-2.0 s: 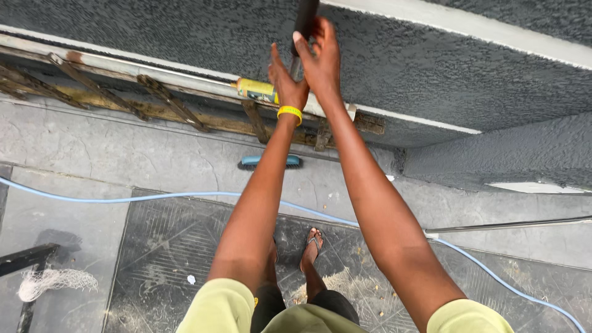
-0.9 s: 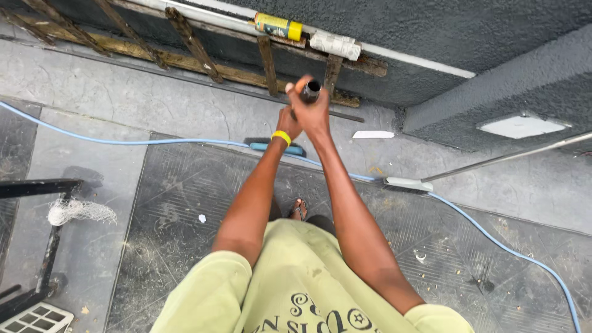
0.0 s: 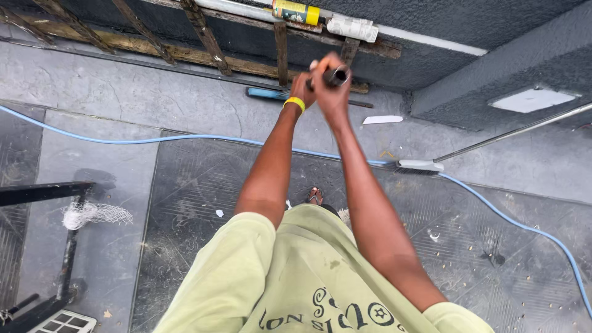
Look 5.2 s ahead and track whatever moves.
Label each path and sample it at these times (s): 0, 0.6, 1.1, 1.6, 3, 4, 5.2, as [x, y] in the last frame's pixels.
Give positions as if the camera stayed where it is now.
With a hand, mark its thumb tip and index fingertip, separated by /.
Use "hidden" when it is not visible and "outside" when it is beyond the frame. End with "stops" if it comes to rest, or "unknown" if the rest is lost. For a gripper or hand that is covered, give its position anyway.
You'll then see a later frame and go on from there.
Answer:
blue broom with black handle: [276, 94] [239, 83] [212, 88] [169, 114] [114, 75] [54, 101] outside
left hand: [325, 85]/[319, 84] [288, 74]/[286, 74] [266, 68]/[262, 68] [233, 63]/[229, 63] [172, 65]/[176, 66] [123, 43]/[119, 44] [62, 30]/[59, 31]
right hand: [316, 61]/[324, 74] [270, 69]/[279, 77] [247, 45]/[258, 59] [175, 26]/[188, 35] [110, 66]/[122, 71] outside/[9, 0] outside

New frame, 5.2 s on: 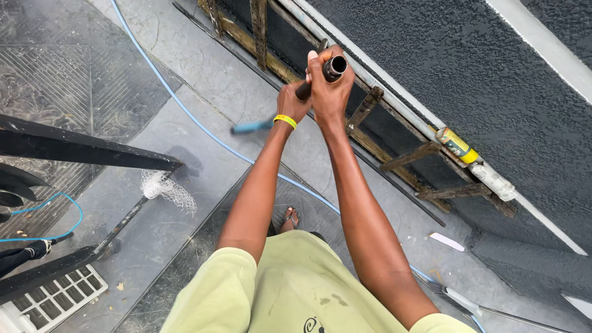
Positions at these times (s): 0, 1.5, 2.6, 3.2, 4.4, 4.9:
blue broom with black handle: [259, 126] [192, 68] [172, 88] [139, 111] [226, 109] [233, 128]
left hand: [313, 92]/[308, 90] [240, 63]/[237, 63] [209, 69]/[214, 71] [181, 92]/[185, 93] [286, 114]/[284, 111] [297, 118]/[290, 116]
right hand: [312, 58]/[316, 72] [204, 50]/[214, 53] [184, 76]/[195, 79] [146, 104]/[164, 108] [253, 110]/[262, 121] [270, 100]/[279, 115]

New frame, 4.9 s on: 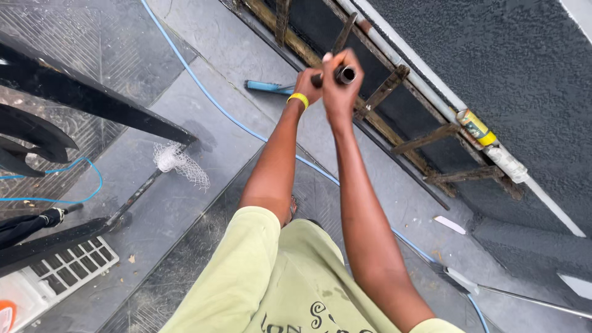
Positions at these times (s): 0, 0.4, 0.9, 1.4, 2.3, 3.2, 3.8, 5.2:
blue broom with black handle: [273, 88] [283, 117] [293, 148] [294, 135] [273, 125] [250, 121] [283, 94] [236, 168]
left hand: [331, 83]/[323, 82] [371, 79]/[362, 78] [366, 103]/[356, 102] [347, 106]/[343, 103] [321, 119]/[316, 119] [306, 113]/[302, 115] [328, 112]/[323, 108] [308, 141]/[297, 148]
right hand: [327, 53]/[334, 69] [399, 39]/[402, 51] [389, 57]/[393, 66] [358, 73]/[366, 86] [319, 121]/[322, 134] [309, 105]/[310, 119] [320, 101]/[325, 114] [300, 151]/[308, 162]

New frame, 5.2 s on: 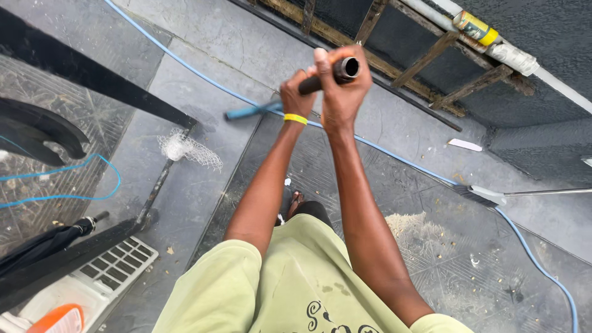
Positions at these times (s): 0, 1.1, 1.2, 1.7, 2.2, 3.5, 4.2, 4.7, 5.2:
blue broom with black handle: [254, 111] [254, 165] [250, 138] [276, 139] [270, 162] [358, 158] [348, 184] [311, 184] [281, 168]
left hand: [316, 74]/[307, 84] [293, 103]/[288, 106] [297, 100]/[292, 100] [337, 117]/[327, 120] [349, 140]/[345, 140] [400, 149]/[391, 151] [384, 160]/[375, 159] [342, 157]/[337, 156] [312, 138]/[308, 140]
right hand: [320, 56]/[331, 67] [293, 90]/[307, 101] [297, 95]/[310, 107] [356, 114]/[361, 127] [388, 134]/[389, 149] [436, 159]/[442, 172] [408, 162]/[418, 172] [354, 182]/[365, 189] [322, 175]/[334, 182]

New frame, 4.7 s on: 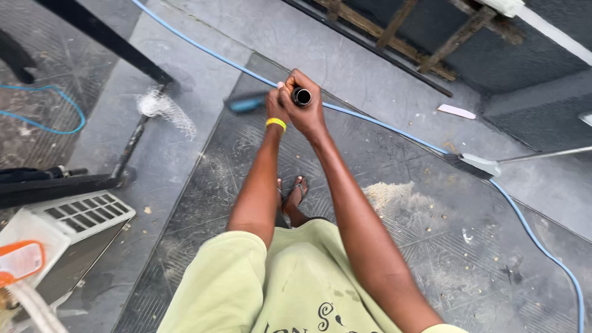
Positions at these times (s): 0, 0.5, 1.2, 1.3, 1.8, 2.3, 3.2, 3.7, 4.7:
blue broom with black handle: [253, 103] [217, 81] [176, 62] [180, 101] [146, 71] [144, 100] [176, 152] [202, 180] [99, 235]
left hand: [295, 86]/[292, 88] [261, 64]/[259, 69] [218, 49]/[219, 54] [217, 63]/[218, 66] [197, 54]/[199, 63] [210, 51]/[206, 59] [204, 76]/[205, 83] [221, 100]/[221, 107] [126, 151]/[127, 154]
right hand: [281, 80]/[294, 89] [241, 64]/[255, 73] [189, 53]/[205, 56] [179, 56]/[193, 55] [152, 65]/[166, 68] [143, 35]/[161, 45] [143, 62]/[159, 67] [171, 87]/[183, 91] [30, 176]/[54, 177]

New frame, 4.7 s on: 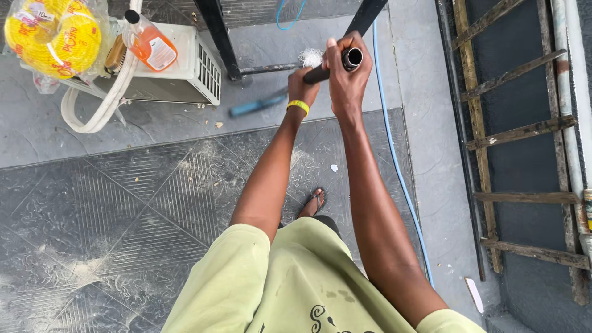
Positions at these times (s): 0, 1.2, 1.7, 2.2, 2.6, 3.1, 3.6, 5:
blue broom with black handle: [258, 105] [237, 91] [246, 119] [264, 159] [308, 149] [359, 145] [401, 150] [402, 267]
left hand: [317, 77]/[313, 79] [301, 65]/[297, 68] [312, 75]/[307, 78] [351, 115]/[339, 118] [353, 141]/[346, 137] [397, 151]/[387, 152] [423, 179]/[420, 173] [446, 275]/[440, 267]
right hand: [331, 44]/[338, 60] [298, 34]/[306, 47] [307, 46]/[319, 54] [362, 71]/[373, 84] [351, 127]/[358, 136] [412, 159]/[416, 170] [454, 189]/[457, 197] [503, 295]/[506, 306]

